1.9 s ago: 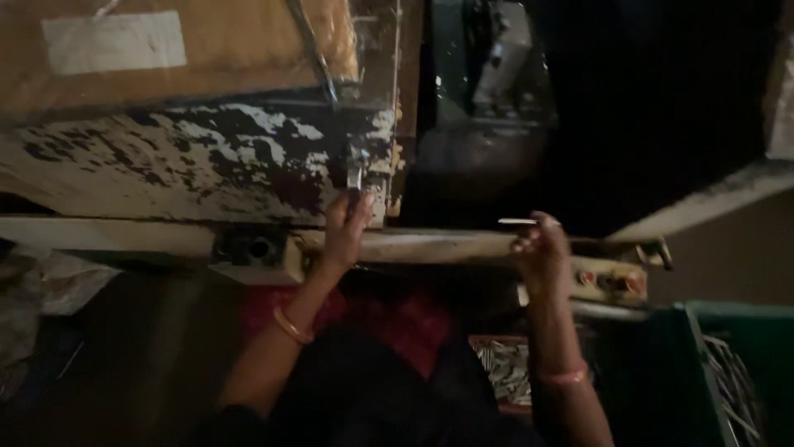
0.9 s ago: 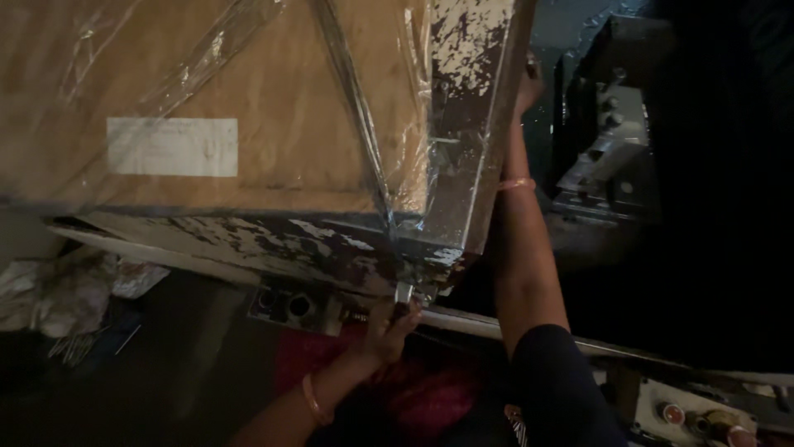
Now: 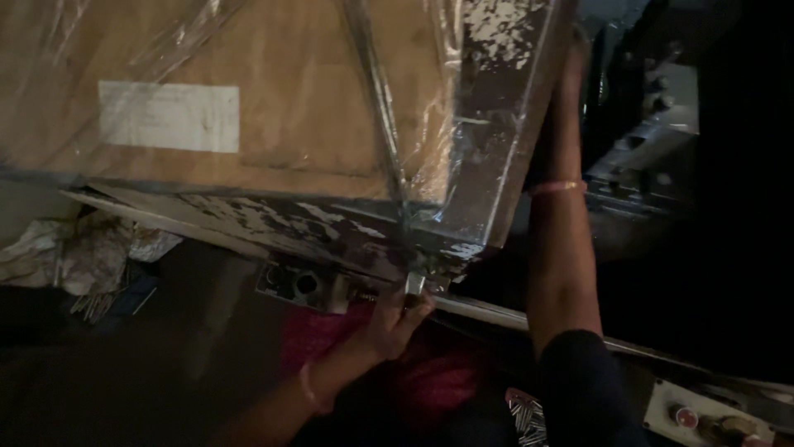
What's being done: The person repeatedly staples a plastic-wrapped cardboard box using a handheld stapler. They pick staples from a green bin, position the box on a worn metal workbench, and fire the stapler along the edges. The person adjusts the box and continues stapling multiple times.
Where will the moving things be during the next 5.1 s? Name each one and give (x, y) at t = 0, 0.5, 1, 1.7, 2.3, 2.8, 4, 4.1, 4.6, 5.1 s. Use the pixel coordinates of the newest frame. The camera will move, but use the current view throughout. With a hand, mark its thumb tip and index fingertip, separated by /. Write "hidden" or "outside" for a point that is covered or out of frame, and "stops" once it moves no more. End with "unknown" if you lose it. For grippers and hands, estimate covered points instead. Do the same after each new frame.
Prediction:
sliding machine door with plastic-wrapped cardboard cover: (217, 174) (227, 181) (227, 181) (227, 181) (227, 181) (302, 166) (481, 211) (496, 199) stops
left hand: (426, 308)/(425, 307) (303, 256)/(282, 239) (282, 280)/(279, 280) (274, 271)/(270, 271) (398, 312)/(387, 273) (403, 285)/(384, 241) (645, 366)/(693, 324) (620, 311)/(662, 304) (456, 144)/(431, 64) (465, 145)/(440, 68)
right hand: (582, 32)/(556, 35) (604, 81)/(579, 75) (580, 50)/(565, 37) (549, 15)/(535, 29) (534, 63)/(537, 64) (601, 301)/(609, 295) outside outside (662, 151)/(754, 70) (662, 138)/(738, 54)

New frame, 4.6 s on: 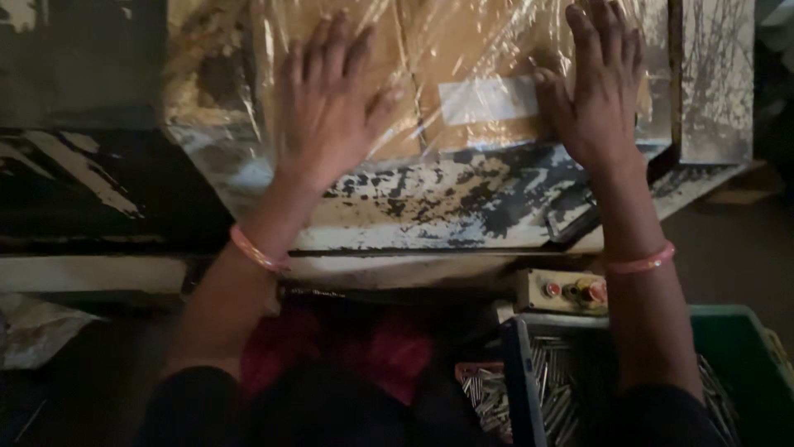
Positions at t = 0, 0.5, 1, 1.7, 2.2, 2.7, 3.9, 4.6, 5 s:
left hand: (395, 91)/(361, 27) (398, 95)/(365, 35) stops
right hand: (536, 68)/(571, 11) (529, 69)/(553, 15) (529, 66)/(551, 15) (520, 68)/(548, 15) stops

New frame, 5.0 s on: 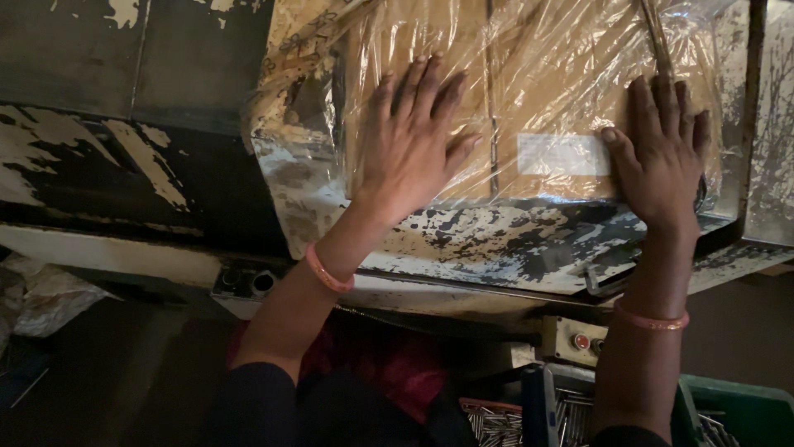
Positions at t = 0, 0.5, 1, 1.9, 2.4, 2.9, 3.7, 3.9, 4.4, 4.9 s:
sliding machine door with plastic-wrapped cardboard cover: (494, 179) (494, 179) (494, 179) (494, 179) (494, 179) (494, 179) (433, 186) (436, 181) (393, 147) (300, 125)
thin metal pin: hidden hidden hidden hidden hidden hidden (589, 378) (590, 383) (584, 318) (532, 181)

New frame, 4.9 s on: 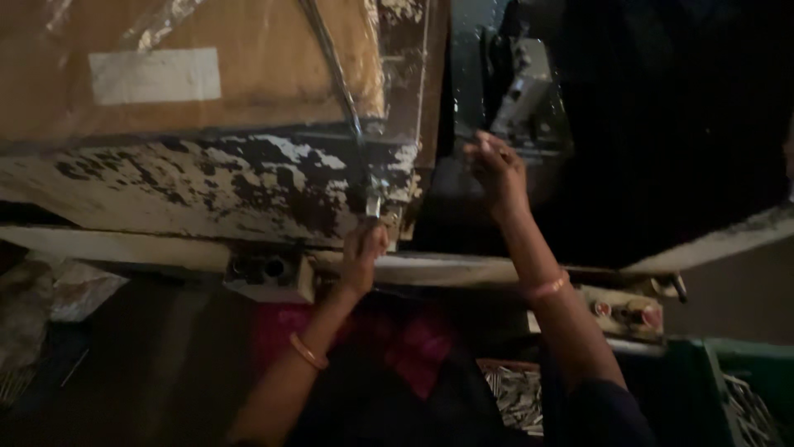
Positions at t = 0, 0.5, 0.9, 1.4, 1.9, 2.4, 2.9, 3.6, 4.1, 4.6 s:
sliding machine door with plastic-wrapped cardboard cover: (174, 124) (178, 140) (178, 146) (188, 148) (194, 171) (194, 171) (194, 171) (192, 141) (290, 138) (370, 155)
thin metal pin: (471, 139) (472, 75) (472, 33) hidden hidden hidden hidden hidden hidden hidden
left hand: (377, 228)/(379, 249) (384, 252)/(383, 266) (382, 256)/(383, 268) (388, 258)/(388, 269) (272, 233)/(261, 218) (246, 285)/(248, 293) (249, 282)/(243, 283) (398, 261)/(388, 238) (403, 254)/(369, 209) (542, 282)/(520, 219)
right hand: (487, 145)/(480, 136) (453, 34)/(440, 30) (485, 6)/(470, 6) (461, 14)/(444, 17) (449, 33)/(438, 37) (452, 33)/(448, 35) (450, 27)/(452, 26) (452, 79)/(462, 64) (567, 273)/(576, 257) (581, 291)/(614, 284)

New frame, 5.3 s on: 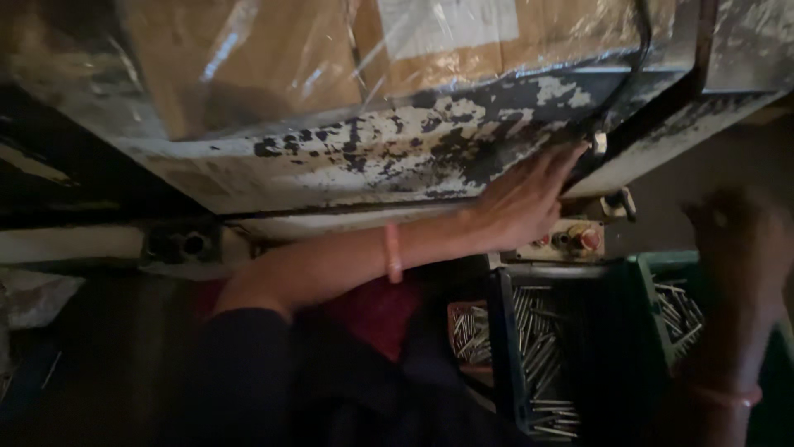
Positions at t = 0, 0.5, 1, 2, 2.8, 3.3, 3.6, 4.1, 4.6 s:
sliding machine door with plastic-wrapped cardboard cover: (372, 99) (375, 57) stops
left hand: (551, 195)/(577, 138) (310, 25)/outside (336, 35)/outside (335, 37)/outside (333, 37)/outside (331, 35)/outside (330, 36)/outside (328, 36)/outside (325, 37)/outside
right hand: (693, 213)/(713, 214) outside outside outside outside outside outside outside outside

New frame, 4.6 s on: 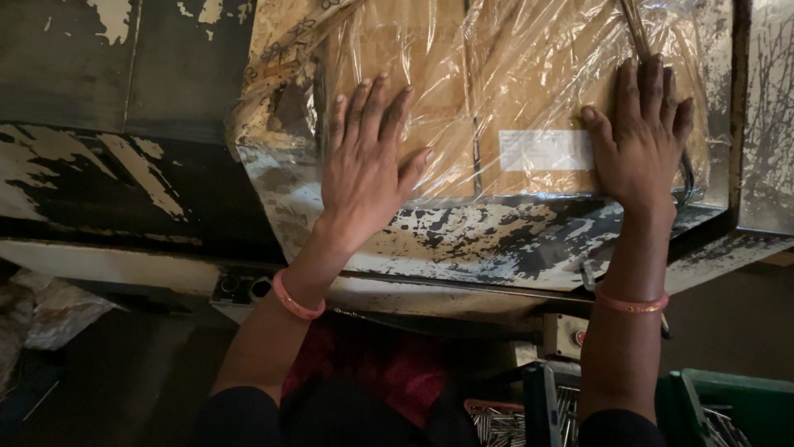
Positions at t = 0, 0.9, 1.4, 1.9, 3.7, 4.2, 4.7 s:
sliding machine door with plastic-wrapped cardboard cover: (478, 178) (478, 178) (478, 178) (478, 178) (441, 216) (421, 217) (410, 187)
thin metal pin: hidden hidden hidden hidden hidden (573, 399) (613, 382)
left hand: (427, 149)/(399, 87) (426, 148)/(397, 87) (426, 148)/(397, 85) (425, 147)/(396, 84) (595, 278)/(592, 237) (624, 264)/(616, 278) (601, 250)/(590, 268)
right hand: (591, 107)/(632, 58) (590, 108)/(630, 58) (590, 109)/(631, 59) (589, 110)/(631, 62) (580, 396)/(580, 393) (579, 418)/(581, 418) (614, 387)/(613, 380)

